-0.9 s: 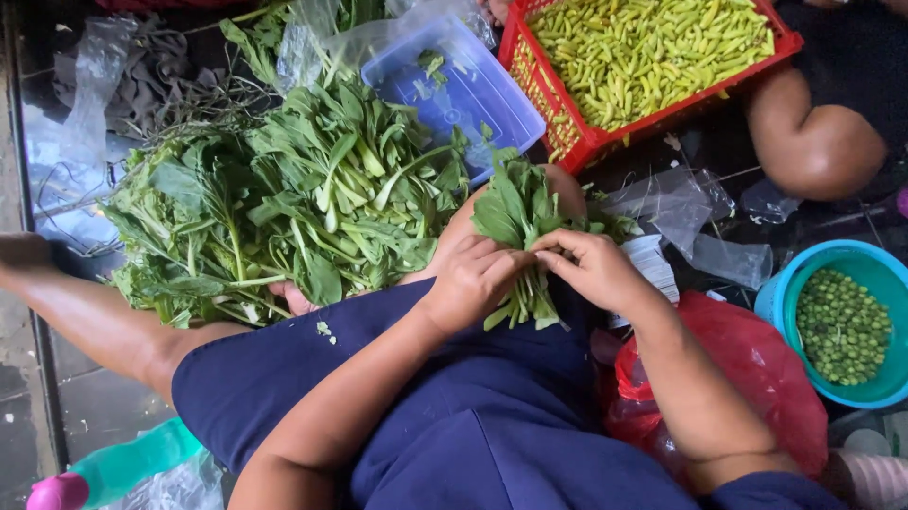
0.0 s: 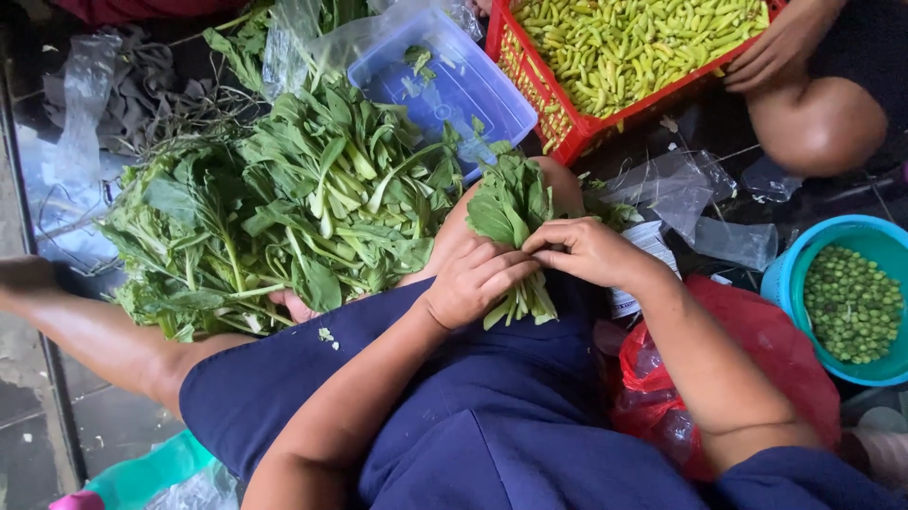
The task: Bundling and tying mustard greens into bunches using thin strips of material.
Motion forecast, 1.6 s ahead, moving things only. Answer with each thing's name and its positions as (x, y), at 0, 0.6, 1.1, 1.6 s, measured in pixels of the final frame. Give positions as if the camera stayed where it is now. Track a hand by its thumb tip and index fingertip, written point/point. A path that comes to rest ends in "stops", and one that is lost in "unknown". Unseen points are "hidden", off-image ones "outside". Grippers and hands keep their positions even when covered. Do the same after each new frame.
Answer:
small bunch of mustard greens: (514, 234) (518, 233) (511, 235) (433, 131)
left hand: (515, 286)/(537, 260) (492, 267)/(496, 269) (500, 264)/(501, 255) (409, 209)/(401, 174)
right hand: (537, 255)/(524, 255) (555, 256)/(555, 254) (531, 252)/(547, 246) (463, 160)/(461, 133)

